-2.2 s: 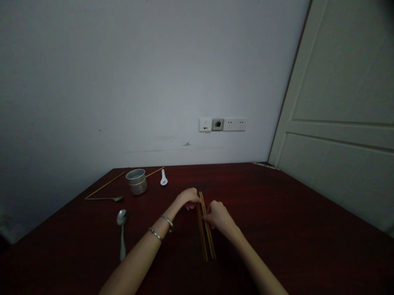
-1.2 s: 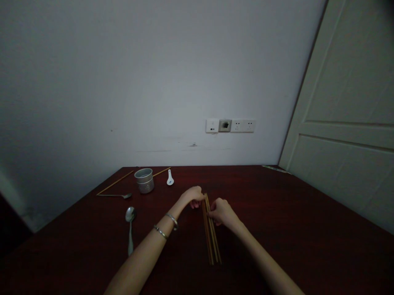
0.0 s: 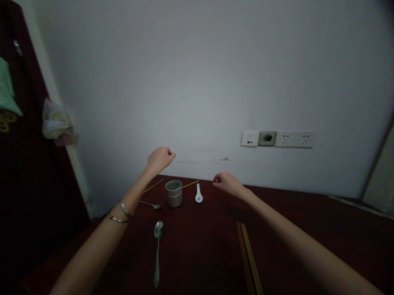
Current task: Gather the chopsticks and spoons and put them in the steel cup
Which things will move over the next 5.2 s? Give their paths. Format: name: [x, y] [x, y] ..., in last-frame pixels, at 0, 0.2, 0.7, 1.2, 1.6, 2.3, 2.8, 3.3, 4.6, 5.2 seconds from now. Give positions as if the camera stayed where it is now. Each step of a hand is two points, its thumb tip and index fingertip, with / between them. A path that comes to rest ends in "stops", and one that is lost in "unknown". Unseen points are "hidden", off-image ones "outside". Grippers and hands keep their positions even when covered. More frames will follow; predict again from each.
light wooden chopstick: [153, 187] [153, 187] [153, 187] [151, 187] [152, 187] [153, 164] [180, 143] [236, 188] [246, 205] [253, 215]
light wooden chopstick: [187, 185] [187, 185] [187, 185] [188, 184] [187, 185] [193, 172] [215, 155] [249, 196] [251, 207] [257, 217]
left hand: [173, 155]/[170, 157] [157, 166]/[156, 169] [145, 187]/[143, 188] [150, 189]/[149, 190] [149, 189]/[150, 191] [150, 171]/[150, 171] [182, 148]/[181, 147] [237, 188]/[238, 186] [250, 208]/[248, 205] [257, 220]/[254, 217]
right hand: [215, 184]/[214, 184] [202, 175]/[201, 174] [189, 182]/[187, 183] [187, 186]/[185, 188] [183, 186]/[184, 188] [196, 171]/[194, 172] [220, 156]/[218, 156] [256, 193]/[245, 188] [259, 196]/[254, 187] [254, 191]/[253, 192]

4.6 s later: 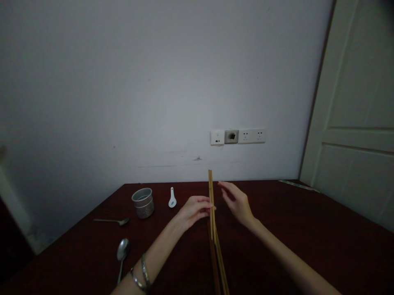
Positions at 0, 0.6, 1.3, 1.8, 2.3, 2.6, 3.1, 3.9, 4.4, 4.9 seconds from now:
light wooden chopstick: [211, 205] [217, 213] [223, 225] [230, 257] [230, 265] [232, 269] [232, 269] [230, 272] stops
light wooden chopstick: [213, 206] [219, 214] [225, 227] [232, 259] [235, 267] [234, 269] [236, 271] [234, 275] stops
left hand: [214, 207]/[213, 203] [221, 217]/[219, 214] [225, 225]/[223, 223] [203, 210]/[202, 212] [203, 213]/[202, 215] [203, 214]/[203, 216] stops
right hand: [222, 193]/[218, 185] [218, 189]/[218, 189] [220, 198]/[221, 198] [222, 223]/[226, 218] [222, 234]/[223, 226] [224, 236]/[224, 232] [223, 235]/[225, 229] [220, 237]/[223, 235] stops

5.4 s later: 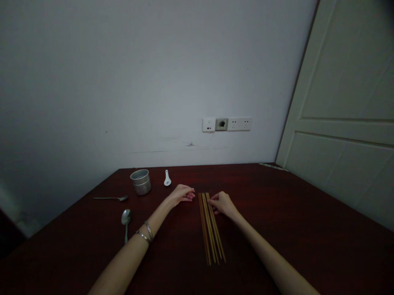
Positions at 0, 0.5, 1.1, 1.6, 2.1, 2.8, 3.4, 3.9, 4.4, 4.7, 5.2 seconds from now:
steel spoon with long thin handle: [113, 197] [113, 197] [113, 197] [113, 197] [113, 197] [113, 200] [113, 201] [112, 200] [105, 175] [141, 162] [197, 178]
left hand: [195, 189]/[195, 192] [194, 191]/[195, 193] [196, 192]/[197, 193] [174, 188]/[176, 189] [117, 214]/[120, 214] [98, 203]/[101, 203] [99, 202]/[100, 205] [93, 203]/[95, 205] [87, 173]/[92, 171] [125, 156]/[131, 153] [184, 163]/[190, 162]
right hand: [208, 200]/[210, 204] [217, 188]/[216, 185] [221, 190]/[220, 187] [221, 192]/[220, 189] [221, 193]/[221, 189] [221, 194]/[222, 188] [221, 193]/[222, 188] [221, 193]/[222, 188] [221, 193]/[222, 188] [216, 182]/[216, 178] [197, 169]/[194, 169]

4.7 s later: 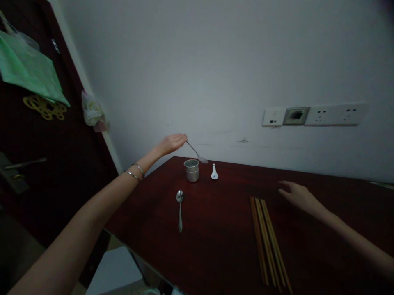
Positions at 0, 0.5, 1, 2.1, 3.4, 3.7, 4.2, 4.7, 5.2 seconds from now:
steel spoon with long thin handle: [195, 151] [256, 178] [263, 188] [284, 229] [282, 230] stops
left hand: [184, 144]/[188, 142] [242, 158]/[249, 158] [251, 168]/[258, 170] [238, 178]/[237, 180] [238, 183]/[237, 186] stops
right hand: [278, 189]/[278, 183] [259, 168]/[254, 168] [263, 175]/[259, 176] [276, 216]/[281, 217] [274, 220]/[280, 223] [274, 219]/[281, 223] [277, 208]/[283, 214] [276, 214]/[283, 217] [271, 217]/[280, 222]

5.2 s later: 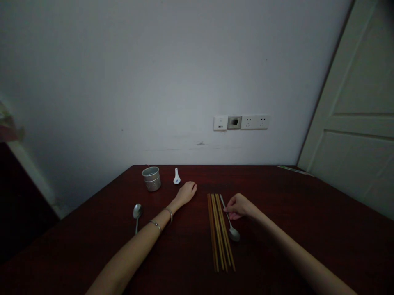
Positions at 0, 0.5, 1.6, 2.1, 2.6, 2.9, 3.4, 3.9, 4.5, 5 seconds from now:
steel spoon with ornate handle: [137, 222] [137, 222] [137, 222] [131, 230] [133, 227] [147, 211] [201, 165] [219, 167] [220, 172] [226, 179]
right hand: [222, 210]/[228, 212] [228, 198]/[230, 202] [236, 200]/[237, 193] unknown

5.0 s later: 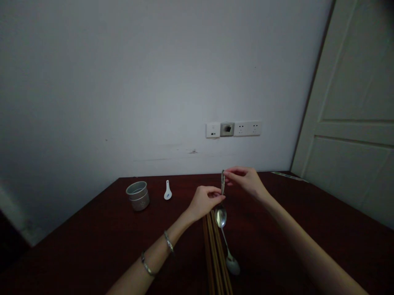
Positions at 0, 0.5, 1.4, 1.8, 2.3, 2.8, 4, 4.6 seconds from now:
steel spoon with ornate handle: [222, 199] [227, 206] [230, 226] [230, 230] [231, 232] [234, 235] [230, 234] [230, 235]
left hand: [224, 197]/[226, 197] [224, 197]/[225, 198] [193, 191]/[193, 196] stops
right hand: [225, 173]/[224, 173] [226, 179]/[227, 180] [224, 201]/[224, 201] [223, 204]/[224, 205] [224, 209]/[224, 210] [222, 210]/[225, 210] [220, 216]/[226, 216] [234, 195]/[236, 191]

